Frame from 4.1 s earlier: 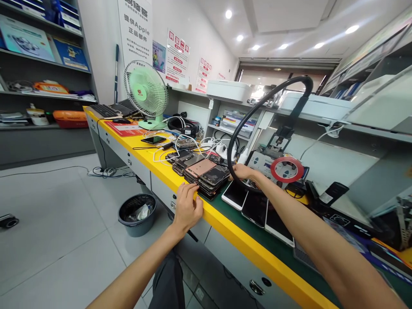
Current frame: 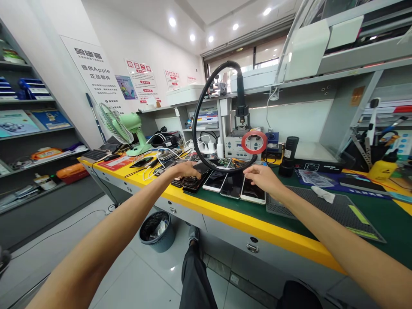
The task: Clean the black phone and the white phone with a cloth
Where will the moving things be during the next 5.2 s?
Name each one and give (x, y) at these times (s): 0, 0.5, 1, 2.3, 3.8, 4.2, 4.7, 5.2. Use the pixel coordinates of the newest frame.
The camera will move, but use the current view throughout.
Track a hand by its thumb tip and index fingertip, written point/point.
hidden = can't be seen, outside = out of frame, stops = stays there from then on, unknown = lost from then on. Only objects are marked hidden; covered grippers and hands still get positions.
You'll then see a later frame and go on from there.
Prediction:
black phone screen panel: hidden (198, 168) (198, 170) (193, 168) (182, 172) (183, 173) (186, 171) (199, 168)
right hand: (246, 174)/(243, 174) (246, 175)/(243, 175) (246, 175)/(243, 175) (245, 176)/(243, 176) (193, 184)/(194, 185) (204, 174)/(202, 178) (221, 169)/(220, 171) (255, 167)/(254, 169)

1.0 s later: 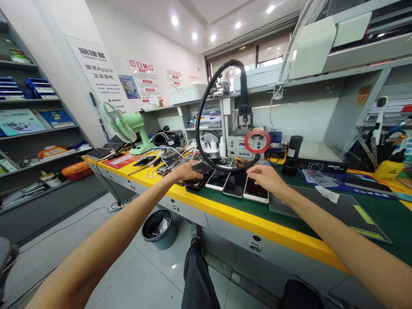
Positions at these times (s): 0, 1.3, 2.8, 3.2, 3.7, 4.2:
black phone screen panel: (202, 168) (196, 166) (186, 171) (186, 171) (189, 170) (202, 166)
left hand: (202, 176)/(201, 164) (193, 168)/(194, 163) (188, 168)/(190, 170) (185, 168)/(186, 170) (189, 172)/(184, 170) (190, 172)/(184, 173)
right hand: (248, 174)/(246, 174) (248, 174)/(246, 174) (195, 182)/(196, 184) (206, 173)/(205, 177) (224, 168)/(223, 170) (258, 166)/(257, 168)

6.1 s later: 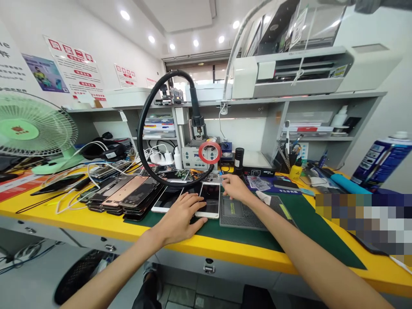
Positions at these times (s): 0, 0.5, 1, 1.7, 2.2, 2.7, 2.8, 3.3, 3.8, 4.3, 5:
white smartphone: (210, 199) (211, 206) (212, 208) (239, 178) (229, 179) (213, 172) (213, 173) (225, 180) (226, 182) (228, 188) (232, 191)
small white cloth: (263, 197) (263, 197) (263, 197) (263, 197) (263, 197) (264, 198) (262, 197) (240, 185) (240, 187) (238, 197) (241, 191)
left hand: (205, 220)/(208, 205) (205, 227)/(207, 215) (206, 230)/(209, 218) (236, 167)/(236, 164) (224, 163)/(246, 181) (206, 158)/(230, 170) (205, 158)/(231, 171) (222, 165)/(242, 180) (221, 165)/(243, 182) (226, 173)/(240, 183) (232, 175)/(244, 188)
right hand: (223, 186)/(220, 176) (217, 188)/(216, 183) (218, 189)/(215, 180) (243, 167)/(240, 150) (240, 160)/(241, 150) (249, 194)/(253, 196) (247, 188)/(252, 192) (234, 175)/(239, 176) (233, 175)/(244, 184) (236, 174)/(249, 186) (238, 182)/(247, 188)

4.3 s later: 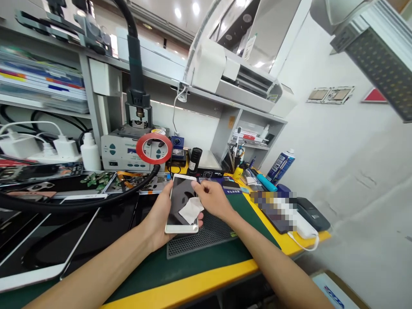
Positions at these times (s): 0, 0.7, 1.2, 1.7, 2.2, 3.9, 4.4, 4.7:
white smartphone: (183, 203) (187, 207) (185, 209) (185, 209) (184, 209) (184, 214) (184, 210) (187, 203)
small white cloth: (191, 209) (195, 201) (198, 197) (193, 197) (199, 187) (182, 184) (186, 193) (172, 223)
left hand: (180, 181)/(196, 192) (188, 184)/(200, 198) (190, 187)/(196, 201) unknown
right hand: (194, 183)/(207, 196) (194, 193)/(205, 199) (197, 189)/(200, 194) (195, 195)/(196, 196) (200, 187)/(202, 189) (184, 190)/(183, 191) (189, 196)/(188, 197) (181, 223)/(179, 224)

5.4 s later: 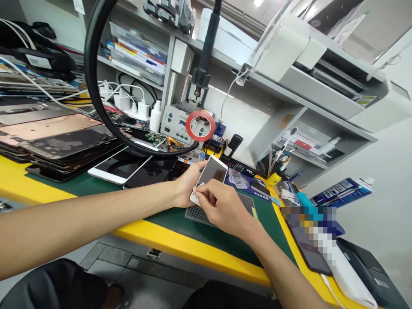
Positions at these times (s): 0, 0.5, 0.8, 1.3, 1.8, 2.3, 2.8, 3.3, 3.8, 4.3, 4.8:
white smartphone: (210, 179) (209, 178) (209, 181) (212, 189) (212, 186) (211, 184) (212, 173) (213, 173) (213, 184) (227, 179) (229, 182)
small white cloth: (196, 191) (192, 198) (208, 202) (232, 168) (224, 160) (227, 163) (194, 192) (194, 192) (236, 165) (245, 176) (241, 164)
left hand: (215, 163)/(216, 178) (214, 160)/(215, 178) (212, 161)/(213, 178) (216, 161)/(229, 191) unknown
right hand: (202, 195)/(199, 201) (200, 199)/(196, 201) (214, 204)/(213, 207) (234, 168)/(232, 167) (228, 162)/(223, 159) (230, 165)/(228, 162) (201, 193)/(196, 190) (202, 191)/(198, 189) (241, 159)/(239, 159) (250, 171)/(245, 171) (247, 162)/(242, 164)

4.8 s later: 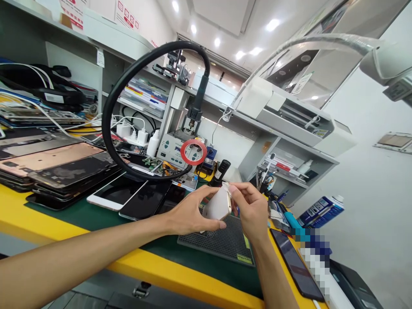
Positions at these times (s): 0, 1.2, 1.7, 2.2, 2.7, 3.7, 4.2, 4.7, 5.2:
white smartphone: (218, 204) (207, 202) (198, 192) (192, 185) (192, 190) (193, 195) stops
small white cloth: (227, 188) (220, 197) (213, 198) (201, 203) (189, 212) (180, 216) (191, 220) (184, 219) (182, 217)
left hand: (225, 227)/(226, 192) (213, 199)/(214, 195) (208, 182)/(207, 184) (195, 173)/(204, 179) (194, 179)/(203, 184) (196, 182)/(202, 189) (197, 181)/(201, 189) (200, 181)/(201, 191) (200, 181)/(202, 191)
right hand: (232, 187)/(229, 188) (219, 191)/(218, 195) (211, 194)/(212, 201) (204, 203)/(203, 205) (192, 215)/(187, 214) (183, 223)/(178, 222) (194, 225)/(197, 232) (185, 226)/(189, 232) (181, 226)/(183, 230)

